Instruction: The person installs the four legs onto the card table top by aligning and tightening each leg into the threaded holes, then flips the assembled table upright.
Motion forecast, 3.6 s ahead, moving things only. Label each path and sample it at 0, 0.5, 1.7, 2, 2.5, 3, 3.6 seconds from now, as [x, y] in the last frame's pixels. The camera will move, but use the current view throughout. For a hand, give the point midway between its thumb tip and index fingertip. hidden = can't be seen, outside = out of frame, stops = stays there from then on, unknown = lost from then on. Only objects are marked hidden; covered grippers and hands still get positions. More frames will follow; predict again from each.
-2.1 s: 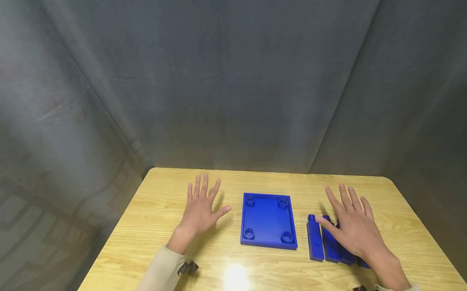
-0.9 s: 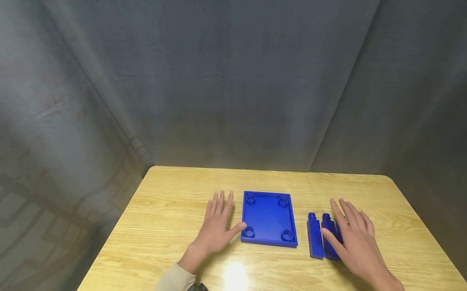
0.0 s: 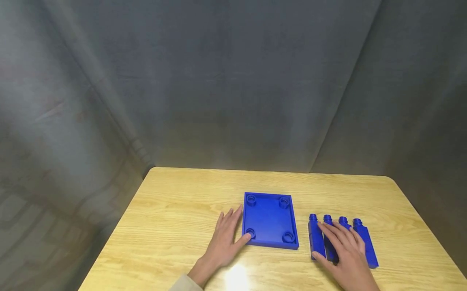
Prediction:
blue table leg: [316, 238] [316, 238] [313, 235] [317, 237] [323, 239] [329, 240] [325, 228]
right hand: [318, 241] [315, 247] [317, 246] [324, 242] [335, 239] [343, 241] [336, 222]

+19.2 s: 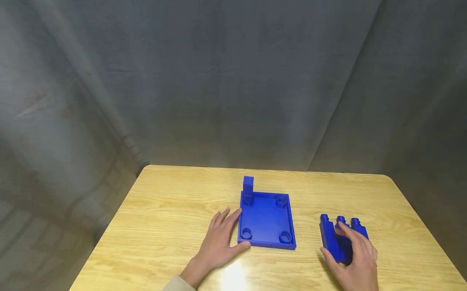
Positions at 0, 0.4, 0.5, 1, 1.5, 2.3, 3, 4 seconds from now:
blue table leg: [330, 239] [330, 239] [329, 239] [325, 238] [326, 238] [325, 244] [331, 246] [300, 193]
right hand: [337, 240] [335, 242] [335, 242] [330, 242] [332, 245] [340, 243] [342, 241] [303, 185]

